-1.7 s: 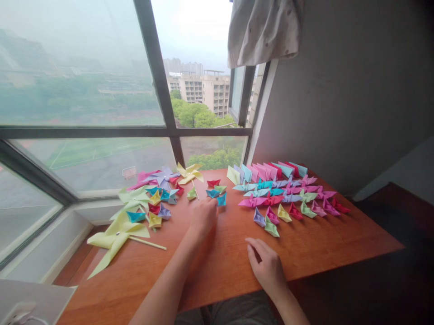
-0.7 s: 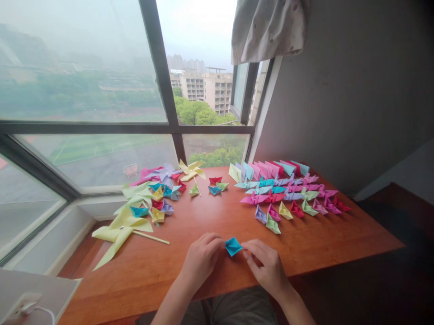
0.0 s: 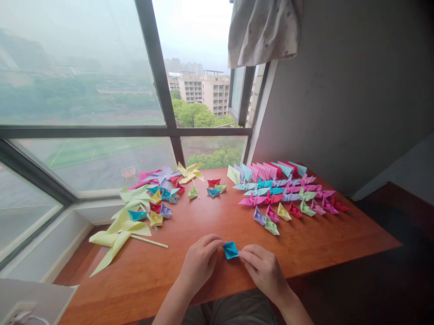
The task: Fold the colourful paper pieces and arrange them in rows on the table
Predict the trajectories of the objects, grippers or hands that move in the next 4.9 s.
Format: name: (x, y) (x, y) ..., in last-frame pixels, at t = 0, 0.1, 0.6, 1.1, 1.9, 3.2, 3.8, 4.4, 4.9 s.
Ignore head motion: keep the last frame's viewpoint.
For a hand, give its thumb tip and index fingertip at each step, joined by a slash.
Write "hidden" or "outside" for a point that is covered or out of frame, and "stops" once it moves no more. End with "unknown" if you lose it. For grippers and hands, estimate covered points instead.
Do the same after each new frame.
blue paper boat: (231, 250) (230, 250) (275, 227) (285, 225) stops
blue paper boat: (213, 192) (213, 192) (213, 192) (213, 192) (213, 192) (213, 192) (214, 197) (233, 254) (234, 253)
left hand: (214, 249)/(226, 246) (213, 249)/(225, 243) (216, 247)/(223, 245) (216, 247)/(223, 246) (216, 247)/(223, 246) (209, 192)/(214, 187) (209, 197)/(215, 196) (223, 252)/(235, 251) (223, 255)/(231, 253)
right hand: (245, 258)/(236, 257) (245, 257)/(238, 257) (286, 243)/(284, 241) (294, 236)/(293, 233) (292, 234)/(292, 229) (248, 245)/(241, 245) (248, 245)/(242, 244) (245, 249)/(240, 242) (244, 249)/(239, 248)

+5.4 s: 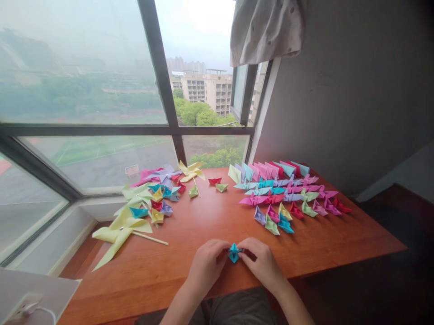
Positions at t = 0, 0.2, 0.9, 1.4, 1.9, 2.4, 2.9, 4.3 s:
blue paper boat: (234, 254) (234, 256) (235, 248) (245, 230) (304, 222) (298, 223) stops
left hand: (225, 254)/(233, 252) (227, 254)/(235, 253) (223, 248)/(229, 247) (220, 245)/(225, 241) (223, 247)/(228, 245) (223, 247)/(229, 246) (223, 248)/(229, 247) (189, 197)/(190, 198)
right hand: (240, 252)/(236, 252) (240, 253)/(234, 253) (246, 247)/(242, 249) (260, 239)/(255, 235) (316, 235)/(316, 232) (305, 234)/(306, 231) (307, 233)/(309, 229) (247, 245)/(240, 238)

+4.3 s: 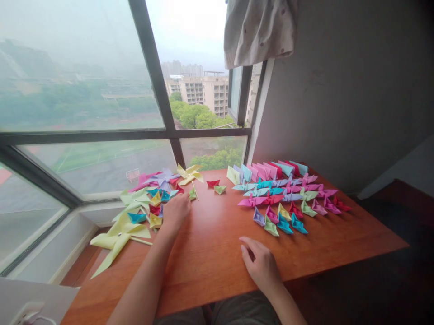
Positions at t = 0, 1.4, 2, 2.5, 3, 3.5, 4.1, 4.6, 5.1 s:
light green paper boat: (192, 194) (230, 252) (230, 255) (231, 256) (230, 258) (229, 245) (238, 238) (314, 223) (310, 222)
left hand: (187, 200)/(188, 202) (220, 253)/(227, 251) (222, 257)/(229, 255) (227, 255)/(233, 255) (227, 256)/(233, 257) (217, 243)/(221, 245) (217, 243)/(221, 239) (218, 246)/(224, 245) (219, 247)/(225, 245)
right hand: (246, 247)/(239, 241) (242, 250)/(238, 250) (240, 253)/(240, 258) (238, 255)/(234, 256) (238, 254)/(234, 256) (245, 250)/(240, 250) (254, 247)/(250, 248) (324, 236)/(324, 233) (320, 233)/(319, 232)

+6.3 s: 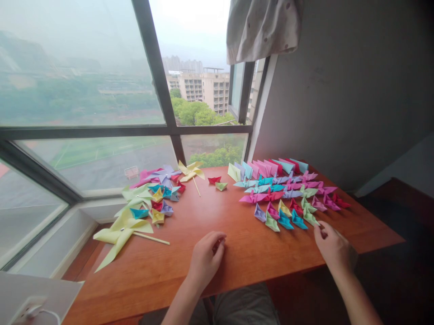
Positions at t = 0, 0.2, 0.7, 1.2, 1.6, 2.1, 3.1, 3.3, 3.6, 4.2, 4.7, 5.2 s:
yellow paper boat: (157, 217) (157, 217) (157, 217) (157, 217) (161, 217) (199, 228) (229, 241) (233, 237) (274, 226) (327, 220) (322, 215) (322, 215)
left hand: (222, 242)/(227, 241) (222, 242)/(227, 241) (209, 233)/(213, 231) (162, 223)/(159, 219) (159, 225)/(159, 226) (188, 238)/(193, 238) (211, 244)/(218, 235) (213, 247)/(221, 243) (216, 252)/(224, 248) (213, 246)/(220, 244) stops
right hand: (316, 228)/(318, 224) (318, 227)/(321, 221) (250, 240)/(244, 233) (246, 242)/(239, 237) (247, 242)/(239, 237) (246, 242)/(239, 237) (244, 244)/(240, 247) (249, 244)/(246, 246) (291, 239)/(289, 237) (340, 232)/(340, 230) (334, 226)/(334, 224) (333, 226)/(335, 222)

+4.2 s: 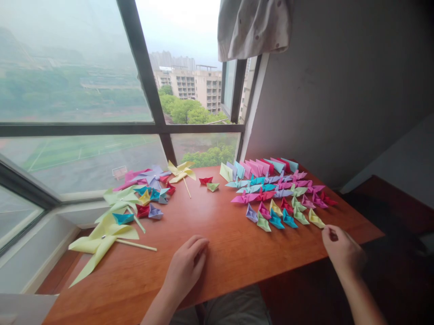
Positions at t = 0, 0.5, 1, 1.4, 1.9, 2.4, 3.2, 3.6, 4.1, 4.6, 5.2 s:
lavender paper boat: (155, 212) (155, 212) (155, 212) (155, 212) (155, 212) (155, 212) (194, 224) (223, 249) (225, 252) stops
left hand: (203, 250)/(211, 248) (203, 250)/(211, 248) (203, 250)/(211, 248) (203, 250)/(211, 248) (199, 249)/(207, 245) (169, 224)/(169, 215) (182, 230)/(187, 230) (210, 249)/(217, 252) (214, 255)/(225, 251) (218, 252)/(226, 251) (223, 253)/(226, 252)
right hand: (328, 230)/(328, 228) (323, 224)/(323, 222) (322, 224)/(323, 221) (307, 227)/(307, 220) (244, 242)/(237, 237) (246, 241)/(239, 237) (245, 241)/(239, 238) (237, 248)/(233, 243) (233, 251)/(229, 251) stops

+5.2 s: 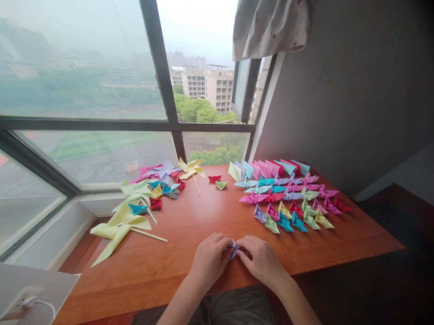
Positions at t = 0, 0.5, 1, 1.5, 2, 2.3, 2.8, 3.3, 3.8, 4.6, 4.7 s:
left hand: (230, 250)/(234, 248) (224, 250)/(231, 249) (229, 252)/(231, 253) (225, 250)/(232, 252) (228, 251)/(232, 252) (227, 252)/(230, 249) (228, 250)/(231, 253) (228, 256)/(230, 259) (225, 247)/(231, 249) stops
right hand: (240, 250)/(235, 251) (239, 250)/(235, 253) (238, 251)/(234, 253) (238, 249)/(232, 251) (233, 249)/(231, 248) (232, 250)/(229, 248) (233, 254)/(228, 251) (231, 255)/(228, 255) (235, 246)/(229, 246) (240, 248)/(232, 247) (239, 249)/(230, 249)

